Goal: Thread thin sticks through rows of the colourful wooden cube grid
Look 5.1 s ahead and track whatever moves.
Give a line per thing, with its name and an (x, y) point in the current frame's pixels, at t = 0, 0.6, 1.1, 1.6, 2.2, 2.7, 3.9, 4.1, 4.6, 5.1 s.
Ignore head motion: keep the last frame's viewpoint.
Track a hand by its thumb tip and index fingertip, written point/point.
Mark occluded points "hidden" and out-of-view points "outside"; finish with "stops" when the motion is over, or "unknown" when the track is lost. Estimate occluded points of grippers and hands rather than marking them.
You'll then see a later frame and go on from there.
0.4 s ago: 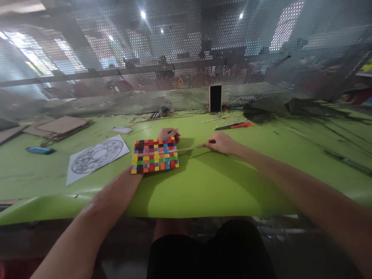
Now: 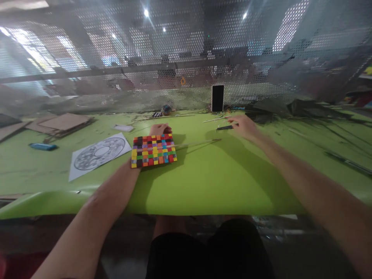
colourful checkered grid with stick: (153, 151) (153, 151) (153, 151) (161, 165) (165, 180) (162, 185) stops
red-handled utility knife: (230, 126) (239, 116) (235, 115) (217, 116) (201, 133) stops
right hand: (231, 125)/(225, 123) (243, 122)/(241, 117) (234, 120)/(231, 116) (216, 120)/(214, 116) (201, 134)/(201, 132) stops

